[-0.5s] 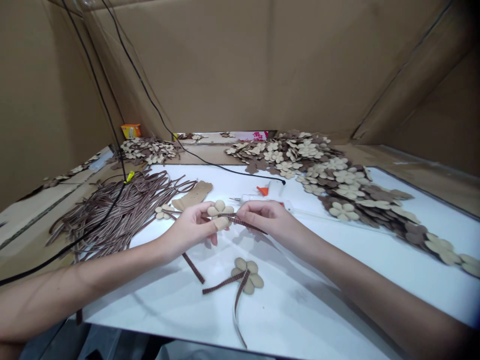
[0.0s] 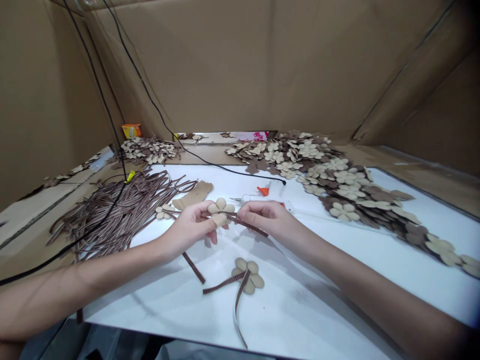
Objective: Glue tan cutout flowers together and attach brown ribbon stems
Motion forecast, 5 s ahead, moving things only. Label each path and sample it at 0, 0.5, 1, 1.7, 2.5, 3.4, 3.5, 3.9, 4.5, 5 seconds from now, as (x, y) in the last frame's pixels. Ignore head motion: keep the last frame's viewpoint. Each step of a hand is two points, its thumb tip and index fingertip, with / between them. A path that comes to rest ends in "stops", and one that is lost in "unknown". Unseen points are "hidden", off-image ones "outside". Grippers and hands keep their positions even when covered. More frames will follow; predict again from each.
tan flower with brown ribbon stem: (222, 212) (224, 213) (224, 213) (222, 213) (223, 213) (221, 214) (220, 217) (219, 216) (222, 225) (216, 225)
left hand: (230, 215)/(226, 220) (233, 219)/(228, 221) (231, 218)/(227, 223) (228, 218)/(227, 225) (220, 209)/(228, 223) (213, 200)/(216, 200) (215, 201)/(217, 206) (208, 195)/(210, 203) (211, 200)/(213, 205) (220, 200)/(219, 221)
right hand: (234, 211)/(239, 226) (234, 213)/(238, 226) (233, 214)/(237, 227) (233, 213)/(239, 229) (234, 213)/(238, 228) (233, 216)/(236, 228) (233, 216)/(236, 228) (233, 216)/(237, 230) (232, 216)/(235, 229) (229, 223)/(230, 236)

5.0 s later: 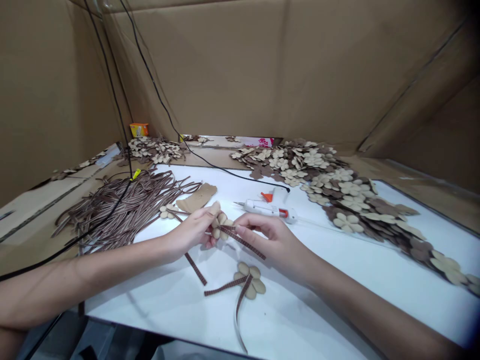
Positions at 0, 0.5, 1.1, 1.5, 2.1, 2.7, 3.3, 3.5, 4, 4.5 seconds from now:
tan flower with brown ribbon stem: (221, 227) (216, 235) (223, 240) stops
left hand: (226, 203)/(223, 224) (224, 205)/(219, 228) (230, 216)/(218, 235) (231, 220)/(219, 240) (226, 215)/(216, 236) (233, 217)/(221, 243) (232, 213)/(224, 239) (232, 215)/(223, 240) (235, 220)/(226, 244) (229, 215)/(223, 238)
right hand: (235, 226)/(234, 239) (230, 229)/(232, 244) (223, 242)/(218, 238) (226, 245)/(221, 241) (222, 238)/(221, 233) (226, 242)/(226, 239) (221, 236)/(223, 237) (219, 239)/(221, 239) (224, 243)/(225, 241) (219, 243)/(222, 235)

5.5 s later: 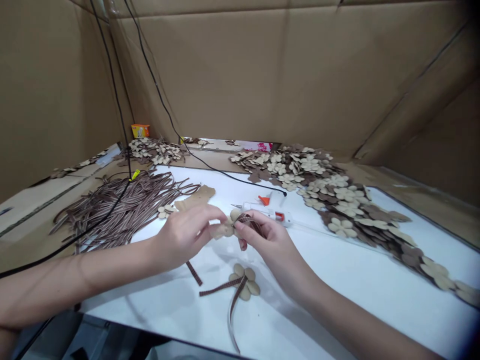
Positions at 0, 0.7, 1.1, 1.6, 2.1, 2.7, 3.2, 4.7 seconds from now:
tan flower with brown ribbon stem: (233, 223) (233, 224) (233, 224) (233, 224) (234, 224) (236, 221) (234, 222) (230, 235)
left hand: (220, 225)/(224, 220) (223, 229)/(227, 224) (224, 229)/(227, 227) (223, 225)/(226, 224) (225, 224)/(229, 226) (230, 239)/(230, 245) (184, 228)/(194, 232) (232, 229)/(226, 245)

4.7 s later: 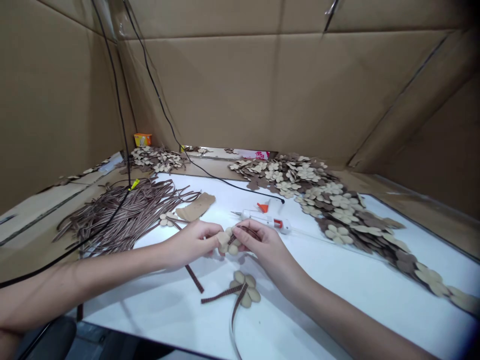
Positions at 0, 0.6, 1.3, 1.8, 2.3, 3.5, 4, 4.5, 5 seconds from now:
tan flower with brown ribbon stem: (230, 242) (227, 246) (226, 245) (228, 245) (230, 253) (229, 257) (228, 258) (229, 258) (224, 234)
left hand: (232, 236)/(226, 252) (233, 246)/(226, 248) (231, 246)/(223, 246) (231, 246)/(226, 248) (227, 256)/(226, 259) (230, 260)/(226, 262) (231, 261)/(225, 262) (229, 260)/(224, 261) (226, 233)/(221, 235)
right hand: (232, 227)/(231, 235) (234, 229)/(237, 225) (247, 213)/(249, 211) (239, 219)/(236, 215) (242, 218)/(241, 206) (254, 208)/(252, 206) (261, 202)/(258, 206) (266, 202)/(262, 208) (237, 242)/(237, 249)

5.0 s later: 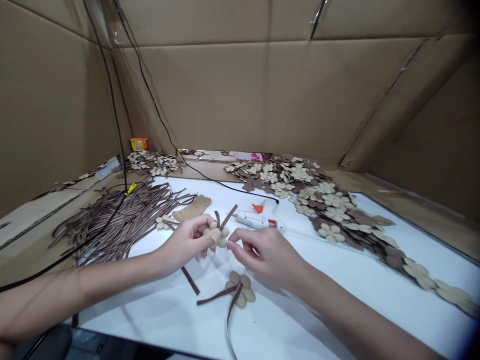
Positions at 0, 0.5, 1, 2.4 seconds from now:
tan flower with brown ribbon stem: (219, 235) (220, 242) (221, 252) hidden
left hand: (221, 234)/(216, 236) (226, 240)/(218, 243) (218, 231)/(214, 251) unknown
right hand: (231, 242)/(232, 250) (233, 235)/(230, 241) (229, 239)/(235, 247) (237, 221)/(236, 244)

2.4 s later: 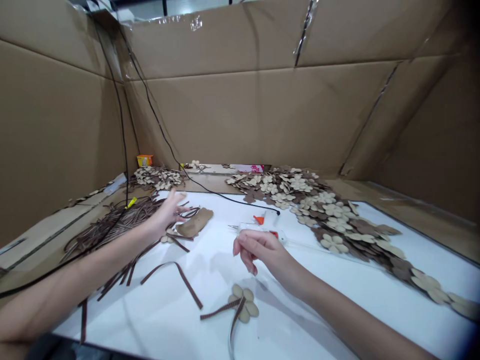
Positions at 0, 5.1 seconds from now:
right hand: (235, 232)/(236, 255) (218, 288)/(219, 312)

